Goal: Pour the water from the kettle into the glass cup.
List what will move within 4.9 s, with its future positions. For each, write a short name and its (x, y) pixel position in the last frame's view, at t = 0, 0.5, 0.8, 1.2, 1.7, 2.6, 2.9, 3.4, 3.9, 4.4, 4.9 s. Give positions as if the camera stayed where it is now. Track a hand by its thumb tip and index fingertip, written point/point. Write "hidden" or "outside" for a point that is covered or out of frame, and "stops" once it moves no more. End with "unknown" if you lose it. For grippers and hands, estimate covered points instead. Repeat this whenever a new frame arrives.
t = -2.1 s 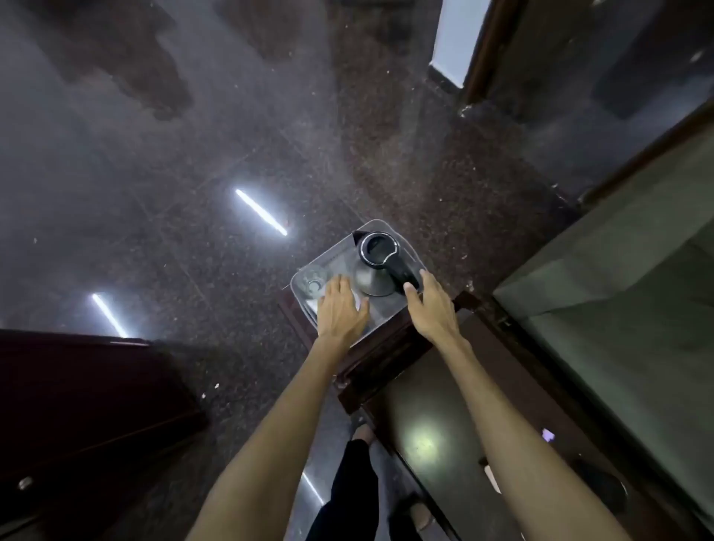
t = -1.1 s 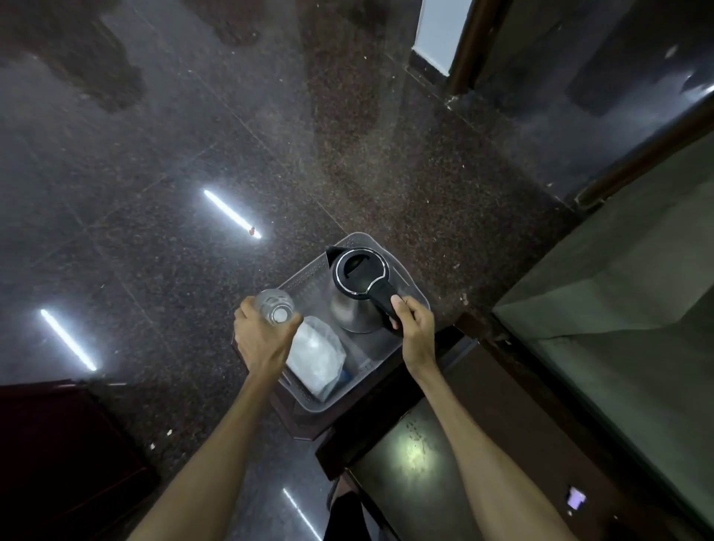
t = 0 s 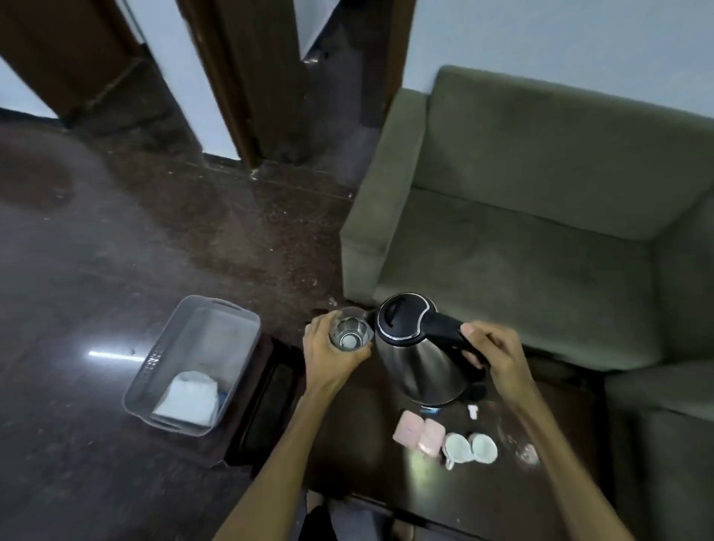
steel kettle with black handle: (419, 349) (575, 437) (617, 457) (631, 454) (641, 455) (641, 456) (639, 457) (629, 452) (628, 456) (601, 444) (570, 413)
clear glass cup: (350, 331) (447, 383) (470, 396) (480, 395) (480, 397) (476, 400) (472, 399) (470, 400) (467, 400) (466, 396) (457, 362)
left hand: (371, 349)/(343, 321) (478, 418)/(460, 375) (512, 433)/(491, 387) (523, 432)/(502, 388) (527, 435)/(504, 389) (522, 441)/(501, 392) (515, 437)/(495, 390) (511, 439)/(493, 393) (509, 441)/(493, 394) (504, 432)/(495, 391) (488, 389)/(471, 355)
right hand: (462, 321)/(477, 355) (577, 383)/(595, 414) (608, 394)/(649, 428) (605, 382)/(651, 412) (623, 390)/(656, 411) (612, 392)/(648, 414) (611, 393)/(645, 415) (589, 384)/(642, 414) (606, 398)/(635, 422) (603, 395)/(630, 425) (627, 400)/(643, 434)

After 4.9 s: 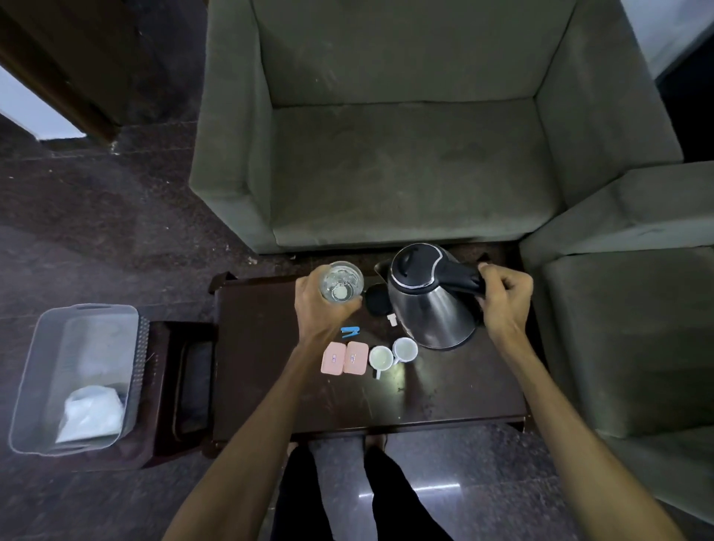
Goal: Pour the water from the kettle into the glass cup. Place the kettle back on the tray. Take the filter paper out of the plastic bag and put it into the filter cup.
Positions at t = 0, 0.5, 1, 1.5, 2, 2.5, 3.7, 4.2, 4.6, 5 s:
steel kettle with black handle: (430, 298) (431, 291) (415, 293) (398, 290) (319, 287) (181, 302) (71, 341) stops
clear glass cup: (341, 283) (340, 297) (349, 299) stops
plastic zip bag with blue seal: (91, 414) (91, 414) (91, 414) (91, 414) (91, 414) (91, 414) (91, 414) (80, 414) (82, 402) (201, 363)
left hand: (359, 301)/(336, 272) (354, 307)/(339, 291) (359, 311)/(345, 294) (362, 317)/(336, 291) (283, 301)/(286, 292) (133, 328)/(142, 317) (112, 392)/(88, 400) (102, 411)/(85, 414) (76, 416)/(65, 412) (170, 393)/(165, 386)
right hand: (477, 266)/(491, 294) (482, 284)/(486, 307) (460, 289)/(465, 311) (442, 289)/(444, 308) (352, 278)/(357, 301) (194, 287)/(206, 308) (75, 319)/(81, 334) (96, 395)/(98, 385) (82, 382)/(91, 390) (225, 348)/(216, 347)

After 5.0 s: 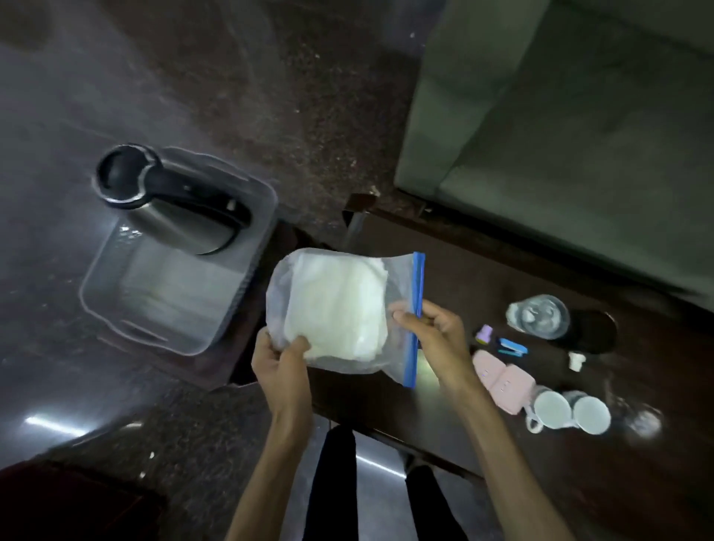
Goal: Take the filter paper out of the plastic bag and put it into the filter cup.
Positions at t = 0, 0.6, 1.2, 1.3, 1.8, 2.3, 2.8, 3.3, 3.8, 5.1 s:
plastic zip bag with blue seal: (344, 312) (516, 411) (572, 412) (557, 390) (546, 380) (525, 373) (533, 384) (499, 367) (491, 350) (574, 377)
white filter paper: hidden hidden hidden hidden hidden hidden hidden (516, 366) (524, 379) (604, 333)
left hand: (303, 342)/(300, 329) (545, 398)/(537, 402) (587, 411)/(595, 421) (593, 414)/(599, 422) (582, 413)/(589, 422) (564, 406)/(566, 413) (509, 381)/(514, 387) (485, 376)/(491, 383) (477, 346)/(480, 350) (550, 363)/(556, 357)
right hand: (397, 316)/(389, 309) (521, 415)/(525, 407) (620, 449)/(635, 454) (595, 442)/(590, 424) (560, 406)/(578, 411) (545, 399)/(564, 421) (525, 402)/(559, 419) (531, 375)/(524, 367) (546, 398)/(519, 378) (620, 344)/(615, 331)

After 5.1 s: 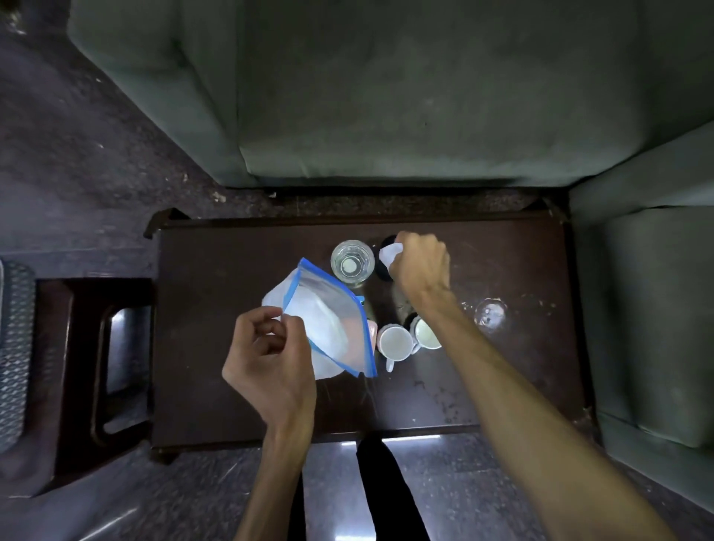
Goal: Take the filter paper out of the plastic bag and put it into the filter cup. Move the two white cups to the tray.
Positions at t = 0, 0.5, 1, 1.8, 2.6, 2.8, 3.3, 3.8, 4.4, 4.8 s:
plastic zip bag with blue seal: (321, 319) (354, 320) (385, 307) (358, 335) (491, 329) (490, 329) (494, 335) stops
small white cup: (395, 344) (395, 344) (395, 344) (395, 344) (395, 344) (395, 344) (395, 339) (359, 324) outside outside
small white cup: (427, 332) (427, 332) (427, 332) (427, 332) (427, 332) (427, 332) (430, 330) (406, 307) (61, 319) outside
left hand: (283, 319)/(281, 311) (316, 319)/(307, 308) (328, 292)/(306, 272) (277, 359)/(266, 313) (434, 374)/(438, 353) (375, 373)/(380, 360) (403, 362)/(397, 356) (372, 340)/(370, 346) (29, 389)/(31, 399) outside
right hand: (405, 260)/(402, 249) (402, 312)/(386, 281) (390, 333)/(392, 326) (365, 335)/(360, 319) (511, 340)/(522, 339) (489, 344)/(498, 333) (433, 350)/(426, 339) (417, 338)/(406, 323) (72, 355)/(62, 343) outside

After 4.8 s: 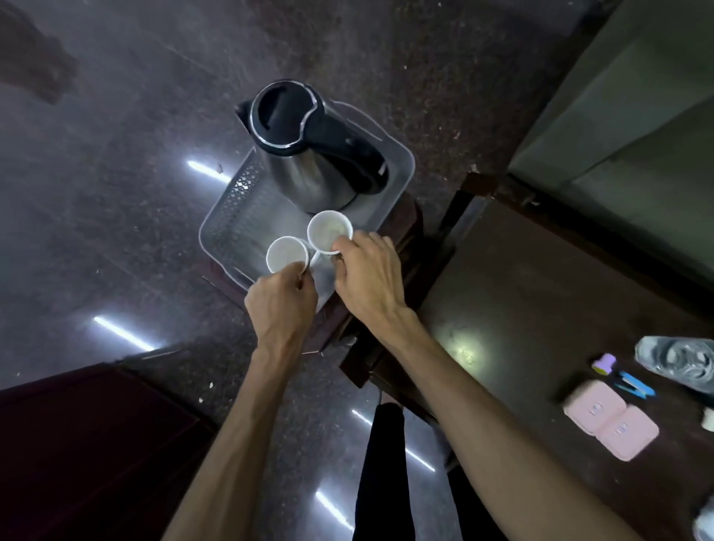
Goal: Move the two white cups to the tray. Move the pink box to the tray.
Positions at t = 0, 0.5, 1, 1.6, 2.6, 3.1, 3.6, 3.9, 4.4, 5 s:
plastic zip bag with blue seal: (705, 522) (705, 522) (705, 522) (705, 522) (707, 489) (649, 431) (531, 320) (425, 272) (270, 212) (274, 235)
small white cup: (287, 255) (298, 273) stops
small white cup: (329, 232) (330, 247) stops
left hand: (301, 273)/(299, 288) (323, 282)/(312, 285) (493, 326)/(490, 312) outside outside (702, 411)/outside (516, 325)/(522, 290) (397, 283)/(399, 250) (237, 208)/(229, 176) (278, 252)/(267, 221)
right hand: (344, 261)/(341, 252) (337, 270)/(343, 261) (512, 323)/(507, 317) outside outside outside (651, 335)/(627, 308) (468, 298)/(475, 273) (287, 247)/(285, 248) (281, 250)/(299, 248)

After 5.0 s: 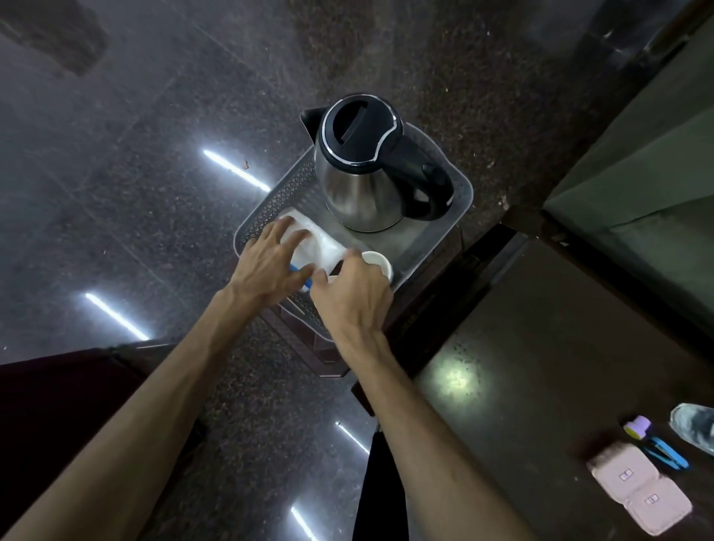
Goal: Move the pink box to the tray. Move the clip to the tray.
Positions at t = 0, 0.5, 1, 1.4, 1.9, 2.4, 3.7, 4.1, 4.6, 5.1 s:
small pink box: (625, 473) (625, 473) (625, 473) (625, 473) (642, 484) (634, 476) (285, 253) (289, 252) (316, 259) hidden
small pink box: (658, 505) (658, 505) (658, 505) (658, 505) (651, 500) (630, 472) (307, 262) (309, 262) (303, 256) (303, 256)
left hand: (315, 267)/(305, 232) (307, 272)/(293, 222) (417, 298)/(421, 271) (601, 454)/(612, 431) (612, 516)/(659, 465) (602, 491)/(637, 447) (282, 265)/(308, 224) (286, 283)/(311, 206) (481, 348)/(494, 309) (658, 482)/(655, 452)
right hand: (323, 268)/(340, 267) (294, 297)/(309, 289) (453, 320)/(458, 293) (629, 445)/(634, 418) outside/(699, 494) (636, 521)/(667, 478) (297, 287)/(324, 249) (297, 284)/(340, 233) (507, 333)/(525, 312) (705, 505)/(699, 487)

